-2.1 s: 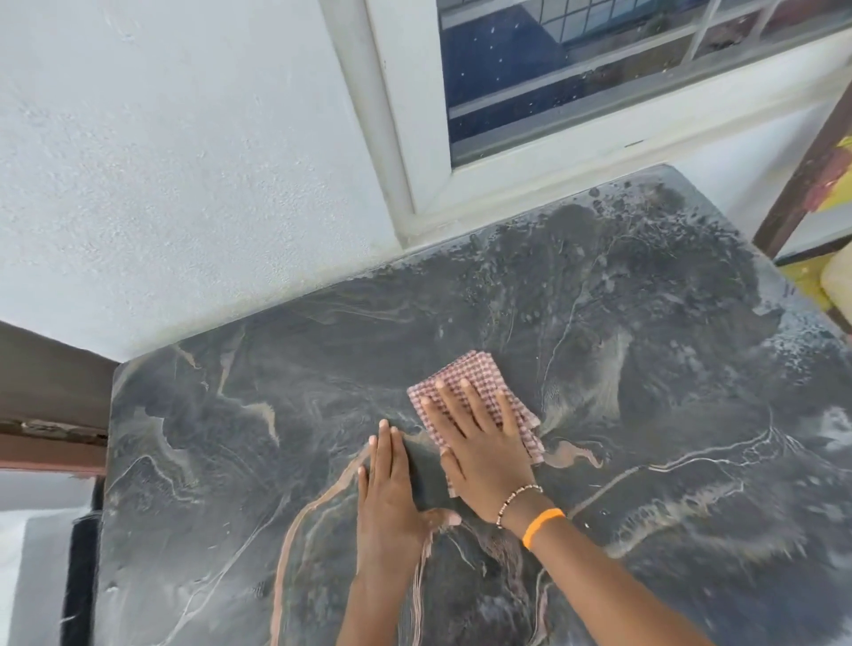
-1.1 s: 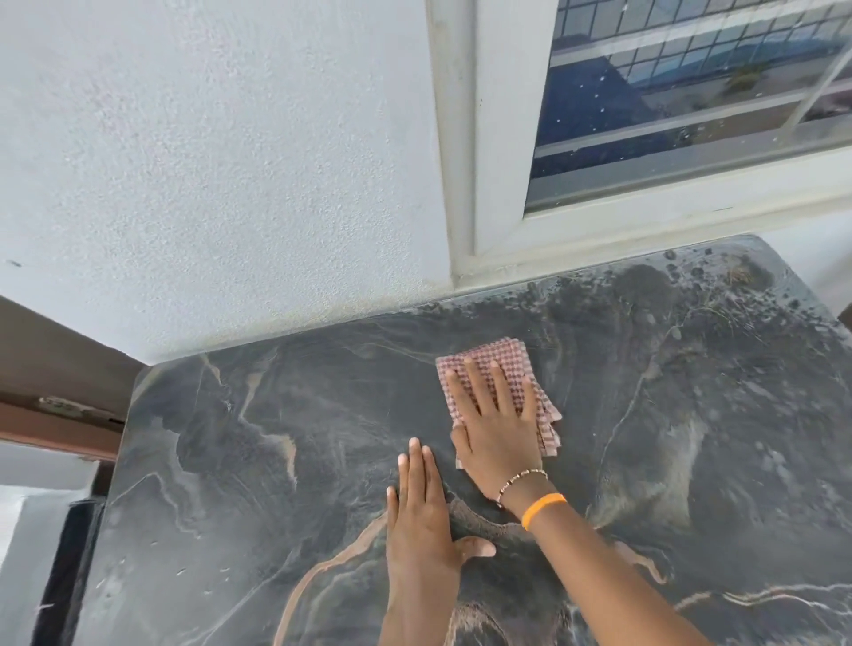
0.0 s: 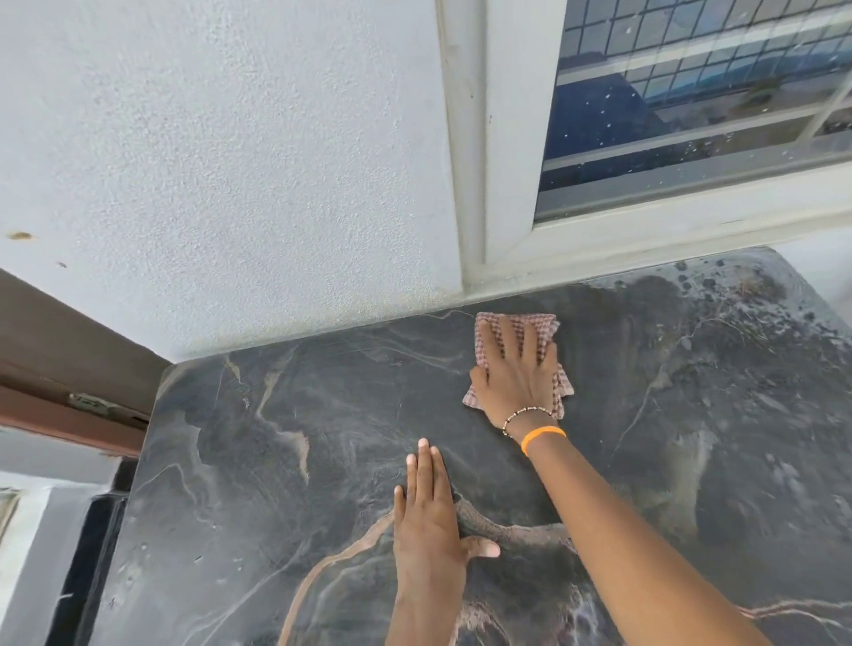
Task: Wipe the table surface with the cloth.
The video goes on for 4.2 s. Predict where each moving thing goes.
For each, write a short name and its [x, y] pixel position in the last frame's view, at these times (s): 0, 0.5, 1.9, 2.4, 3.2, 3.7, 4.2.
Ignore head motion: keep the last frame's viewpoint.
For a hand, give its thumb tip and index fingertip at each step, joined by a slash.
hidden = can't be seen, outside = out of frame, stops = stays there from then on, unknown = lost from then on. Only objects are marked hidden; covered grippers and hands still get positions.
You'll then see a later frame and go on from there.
red and white checkered cloth: [518, 362] [474, 376] [584, 426] [555, 475] outside [735, 444] outside
left hand: [500, 535]/[426, 437] [555, 531]/[470, 450] outside/[416, 572] outside/[416, 569] [845, 632]/[694, 497] [836, 614]/[687, 495] [842, 564]/[699, 453]
right hand: [482, 367]/[486, 326] [461, 399]/[424, 373] [561, 443]/[537, 394] [515, 474]/[515, 420] outside [706, 465]/[675, 413] outside

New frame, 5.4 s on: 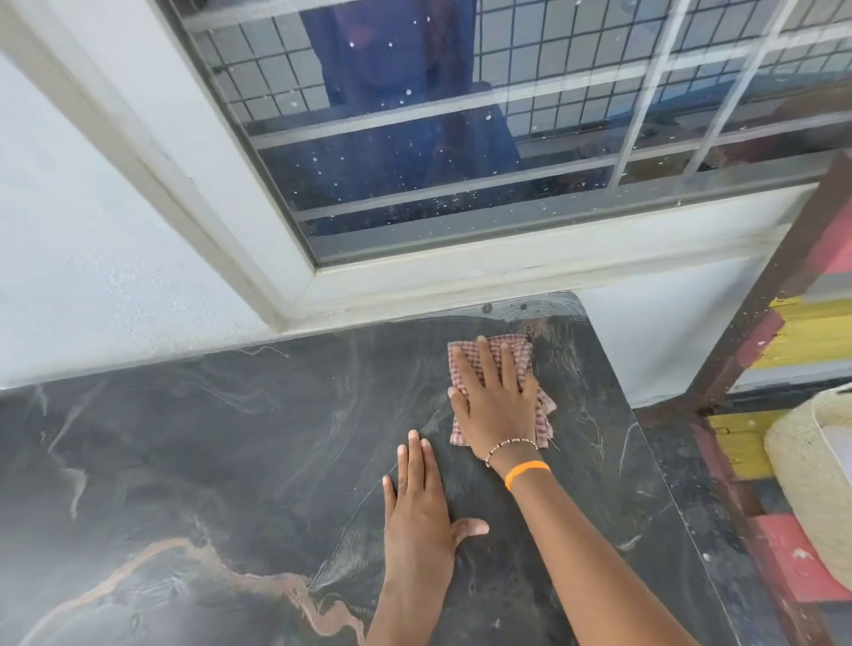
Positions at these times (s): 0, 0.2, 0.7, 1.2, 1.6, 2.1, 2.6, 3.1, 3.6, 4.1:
red and white checkered cloth: [497, 390] [429, 360] [557, 332] [502, 376] [584, 326] [518, 359] [349, 481] [630, 461] [338, 559] [536, 611]
left hand: [485, 509]/[416, 432] [484, 513]/[417, 432] [484, 508]/[415, 432] [484, 509]/[416, 433] [488, 510]/[414, 437] [483, 504]/[408, 434] outside/[349, 558] outside/[337, 596] outside outside
right hand: [455, 386]/[458, 345] [394, 364]/[388, 329] [531, 325]/[532, 292] [470, 371]/[466, 333] [556, 319]/[562, 286] [483, 356]/[488, 318] [330, 508]/[295, 471] [590, 448]/[594, 400] [297, 587]/[287, 525] [498, 624]/[494, 559]

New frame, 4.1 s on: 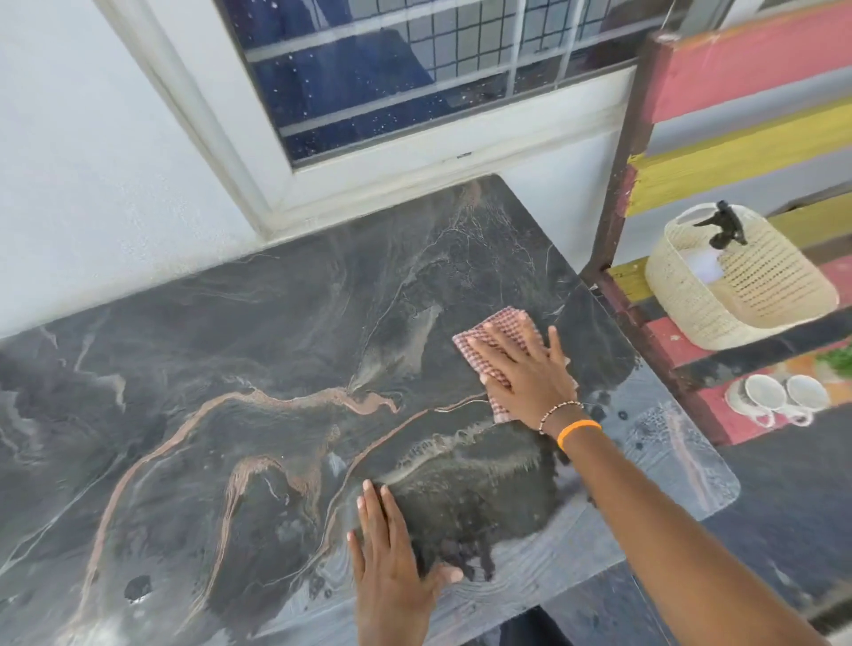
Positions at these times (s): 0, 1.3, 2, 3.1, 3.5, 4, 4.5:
red and white checkered cloth: [509, 358] [405, 487] [254, 445] [172, 609] [179, 566] [47, 469] outside
left hand: [468, 569]/[377, 483] outside/[205, 612] [192, 618]/[87, 588] outside/[11, 599] outside/[12, 596] outside outside
right hand: [486, 374]/[476, 338] [389, 512]/[369, 467] [212, 469]/[223, 418] outside/[187, 581] [143, 578]/[175, 512] [14, 493]/[9, 450] outside/[59, 633]

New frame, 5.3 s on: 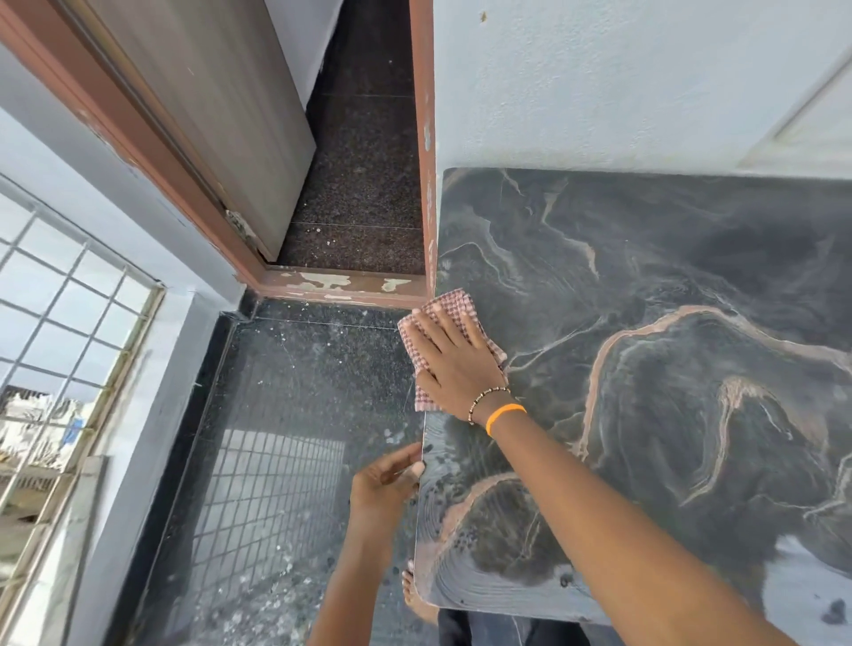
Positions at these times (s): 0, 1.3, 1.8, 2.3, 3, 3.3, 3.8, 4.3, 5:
red and white checkered cloth: [449, 346] [460, 564] [600, 584] [524, 573] outside [672, 557] outside outside outside
left hand: [422, 470]/[423, 445] [399, 587]/[416, 577] outside/[422, 589] [456, 644]/[477, 637] outside outside outside outside outside
right hand: [424, 367]/[412, 326] [441, 616]/[426, 540] [548, 595]/[574, 531] [508, 623]/[471, 561] [837, 594]/outside [621, 570]/[632, 501] outside/[816, 572] outside outside

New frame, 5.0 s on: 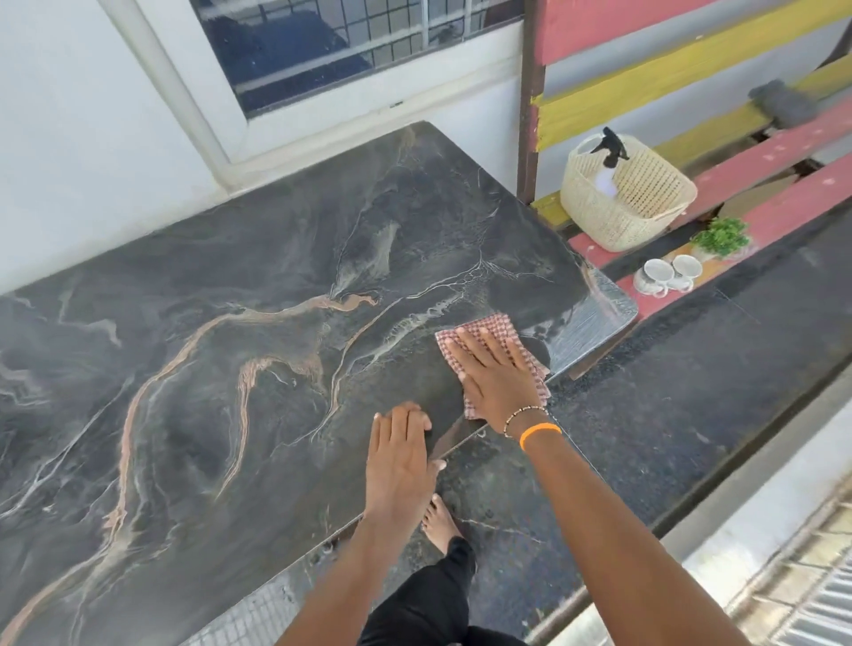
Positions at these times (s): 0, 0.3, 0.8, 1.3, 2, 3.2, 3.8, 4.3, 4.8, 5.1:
red and white checkered cloth: [490, 362] [606, 309] [494, 323] [572, 261] [550, 292] [562, 332] [630, 310] [708, 231] [651, 196] [670, 176]
left hand: [442, 459]/[427, 428] [492, 424]/[477, 391] [489, 430]/[466, 387] [526, 393]/[499, 353] [515, 405]/[491, 372] [525, 478]/[503, 425] [618, 396]/[588, 343] [746, 256]/[699, 229] [652, 195]/[671, 181] [666, 161]/[671, 161]
right hand: [467, 374]/[453, 340] [581, 313]/[580, 282] [473, 348]/[451, 321] [554, 271]/[537, 247] [523, 304]/[508, 276] [546, 351]/[522, 322] [634, 295]/[618, 270] unknown

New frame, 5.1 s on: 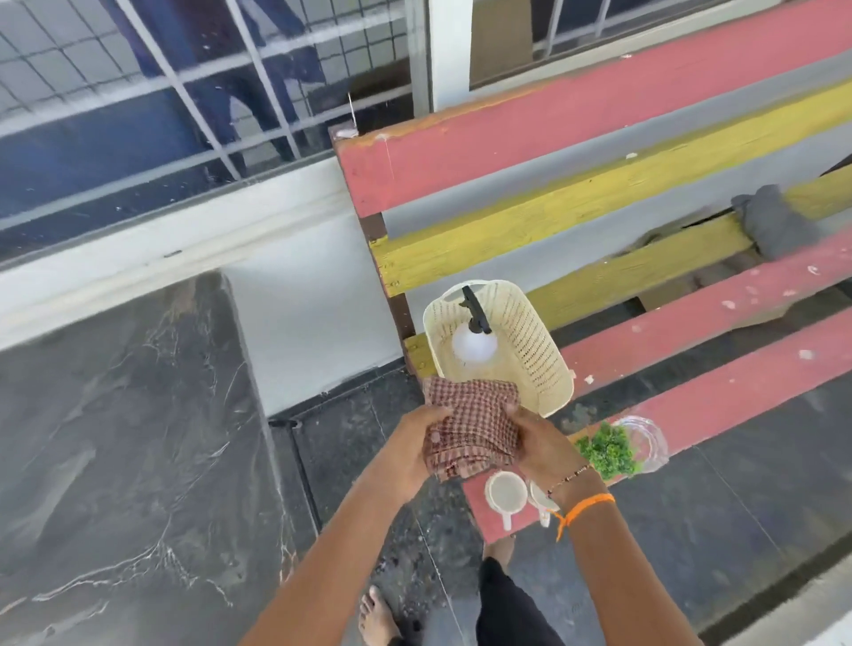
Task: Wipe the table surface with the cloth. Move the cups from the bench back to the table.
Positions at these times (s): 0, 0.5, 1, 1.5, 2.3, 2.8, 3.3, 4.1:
red and white checkered cloth: [471, 426] [494, 381] [494, 384] [499, 391] [499, 391] [499, 391] [499, 391] hidden
white ceramic cup: [506, 491] [506, 491] [506, 491] [506, 491] [504, 492] [406, 491] outside outside
white ceramic cup: [542, 495] [542, 495] [542, 495] [542, 495] [548, 492] [466, 493] outside outside
left hand: [453, 416]/[464, 414] [480, 380]/[475, 383] [489, 376]/[480, 382] [497, 446]/[511, 463] [501, 512]/[511, 519] [396, 527]/[410, 549] outside outside
right hand: [495, 398]/[482, 409] [533, 372]/[518, 352] [523, 381]/[514, 369] [553, 413]/[548, 416] [550, 514]/[544, 531] [467, 530]/[468, 566] outside outside

